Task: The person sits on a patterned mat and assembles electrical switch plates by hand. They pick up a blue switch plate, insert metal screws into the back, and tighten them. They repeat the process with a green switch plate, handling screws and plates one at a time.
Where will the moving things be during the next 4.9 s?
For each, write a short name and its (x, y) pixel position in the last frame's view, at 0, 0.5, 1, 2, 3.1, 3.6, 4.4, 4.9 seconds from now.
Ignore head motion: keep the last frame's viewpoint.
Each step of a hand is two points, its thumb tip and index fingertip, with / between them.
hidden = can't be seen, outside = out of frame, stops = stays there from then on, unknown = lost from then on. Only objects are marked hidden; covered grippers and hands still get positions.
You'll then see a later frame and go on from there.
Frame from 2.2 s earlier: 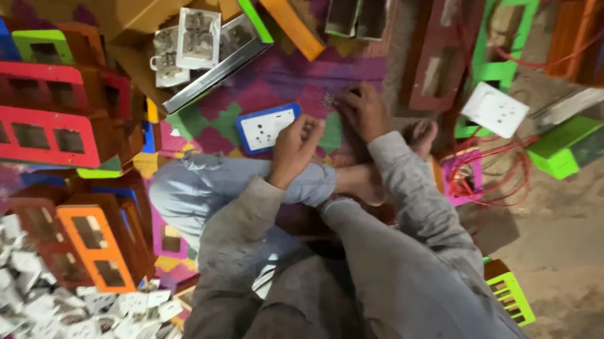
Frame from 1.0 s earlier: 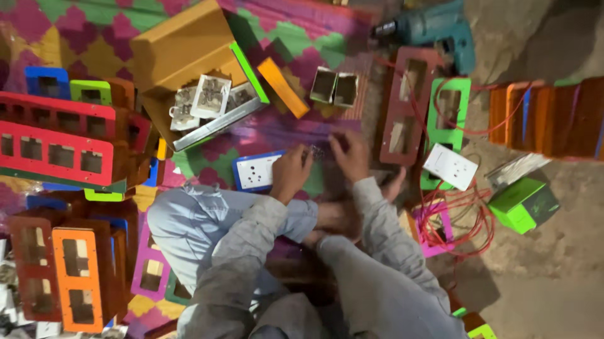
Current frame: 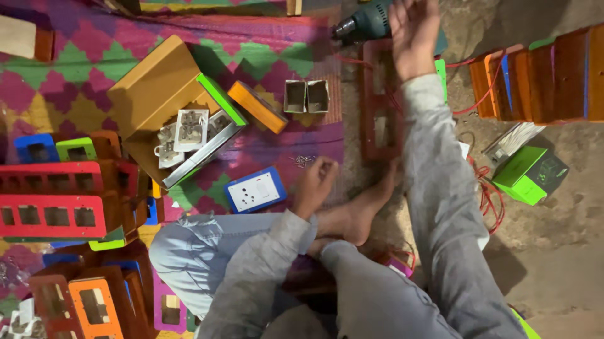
left hand: (335, 166)/(332, 166) (336, 213)/(334, 213) (335, 207)/(331, 207) (340, 205)/(335, 204) stops

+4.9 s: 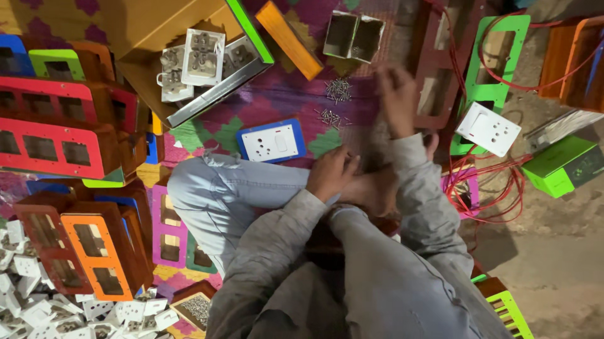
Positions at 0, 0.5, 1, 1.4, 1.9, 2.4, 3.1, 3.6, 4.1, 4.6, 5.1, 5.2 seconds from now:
blue switch plate with white socket: (271, 142) (271, 142) (271, 142) (271, 142) (271, 142) (271, 142) (265, 137) (269, 129) stops
small handful of metal screws: hidden hidden hidden hidden hidden hidden (357, 117) (352, 101) hidden hidden hidden hidden
left hand: (357, 158)/(349, 157) (357, 157)/(351, 155) (358, 158)/(350, 154) (339, 152)/(331, 140) (312, 159)/(293, 115) (295, 156)/(292, 113) (298, 143)/(289, 102) (308, 136)/(294, 90) (318, 129)/(282, 95) (288, 134)/(258, 118) (256, 139)/(254, 126) (263, 127)/(262, 114)
right hand: (379, 70)/(377, 67) (344, 98)/(346, 91) (339, 100)/(339, 80) (347, 103)/(349, 90) (518, 46)/(507, 24) (538, 42)/(537, 22) (364, 105)/(350, 98) (360, 98)/(350, 89) (365, 80)/(356, 63) (376, 84)/(368, 78) (368, 74)/(384, 51) (370, 67)/(390, 38)

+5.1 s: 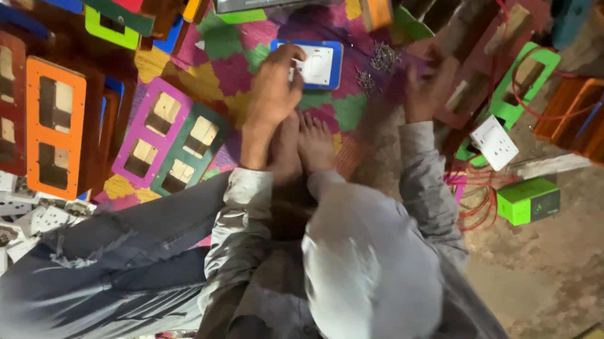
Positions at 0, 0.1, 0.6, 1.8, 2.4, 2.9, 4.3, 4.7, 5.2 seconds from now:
blue switch plate with white socket: (308, 64) (309, 65) (279, 54) (309, 71) (306, 71) (311, 67) (336, 60) (341, 61) (353, 70)
small wooden switch box: hidden hidden hidden (340, 77) (340, 72) (346, 69) (340, 10) (347, 12) (288, 59)
left hand: (295, 73)/(301, 57) (307, 63)/(314, 48) (345, 68)/(356, 48) (305, 99)/(314, 50) (294, 95)/(271, 27) (295, 90)/(270, 45) (308, 86)/(289, 14) (315, 85)/(300, 10) (327, 114)/(298, 11)
right hand: (410, 63)/(435, 45) (415, 56)/(448, 34) (430, 68)/(479, 29) (326, 92)/(344, 58) (331, 101)/(342, 45) (332, 90)/(339, 45) (364, 96)/(395, 22) (370, 95)/(389, 40) (380, 113)/(417, 21)

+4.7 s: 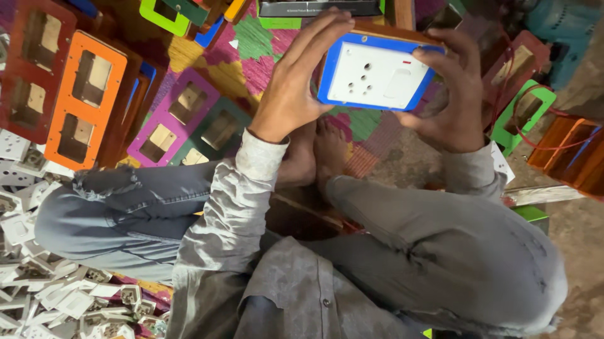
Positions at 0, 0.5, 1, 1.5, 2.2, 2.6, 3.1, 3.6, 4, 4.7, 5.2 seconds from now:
blue switch plate with white socket: (379, 73) (393, 78) (407, 94) (409, 95) (364, 91) (365, 97) (393, 92) (373, 85) (351, 93) (337, 83) (356, 84)
small wooden switch box: (387, 32) (334, 69) (431, 40) (420, 40) (318, 90) (322, 87) (324, 71) (339, 81) (329, 60) stops
left hand: (347, 93)/(350, 23) (359, 118)/(354, 23) (379, 145)/(353, 7) (383, 148)/(351, 14) (361, 117)/(327, 59) (355, 124)/(331, 65) (341, 100)/(295, 59) (354, 119)/(331, 109) (333, 94)/(315, 74) (326, 84)/(305, 69) (339, 81)/(327, 66)
right hand: (393, 109)/(420, 61) (404, 125)/(450, 46) (408, 143)/(491, 60) (413, 140)/(500, 49) (378, 111)/(382, 52) (378, 127)/(385, 67) (391, 119)/(416, 77) (361, 114)/(386, 89) (335, 118)/(370, 97) (350, 109)/(354, 64) (365, 108)/(371, 65)

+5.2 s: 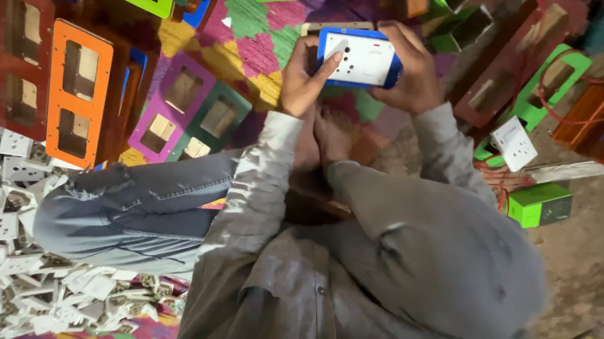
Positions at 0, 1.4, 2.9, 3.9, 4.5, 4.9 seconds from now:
blue switch plate with white socket: (359, 58) (345, 57) (401, 84) (411, 66) (441, 63) (440, 72)
left hand: (340, 56)/(327, 40) (328, 63)/(322, 41) (396, 99)/(395, 57) (384, 67)/(370, 11) (410, 110)/(399, 12) (397, 92)/(388, 31)
right hand: (369, 85)/(374, 35) (416, 76)/(423, 69) (424, 85)/(422, 69) (474, 23)/(465, 43) (533, 17)/(511, 60) (513, 26)/(503, 62)

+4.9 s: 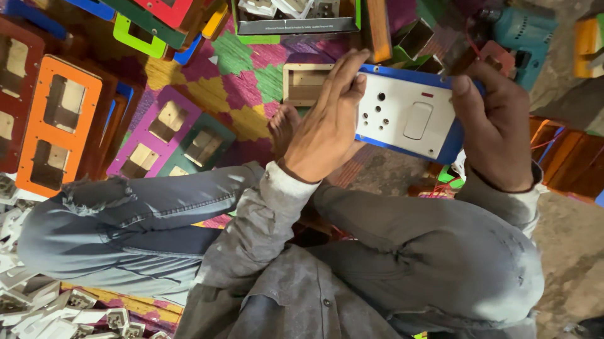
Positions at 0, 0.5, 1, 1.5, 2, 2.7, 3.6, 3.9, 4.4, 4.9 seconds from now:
blue switch plate with white socket: (406, 113) (368, 85) (297, 67) (306, 107) (308, 109) (310, 107) (312, 106) stops
left hand: (371, 127)/(363, 81) (367, 158)/(333, 75) (307, 120)/(329, 78) (314, 122)/(325, 116) (309, 123)/(326, 117) (312, 123)/(325, 116) (315, 124)/(325, 117) (319, 127)/(323, 119) (319, 129)/(316, 118) (318, 127)/(321, 118)
right hand: (458, 81)/(454, 106) (515, 71)/(469, 66) (374, 114)/(381, 106) (380, 111)/(384, 105) (386, 107)/(390, 105) (396, 104)/(401, 100) (340, 125)/(343, 119) (340, 124)/(341, 118) (339, 124)/(340, 119) (337, 133)/(345, 127)

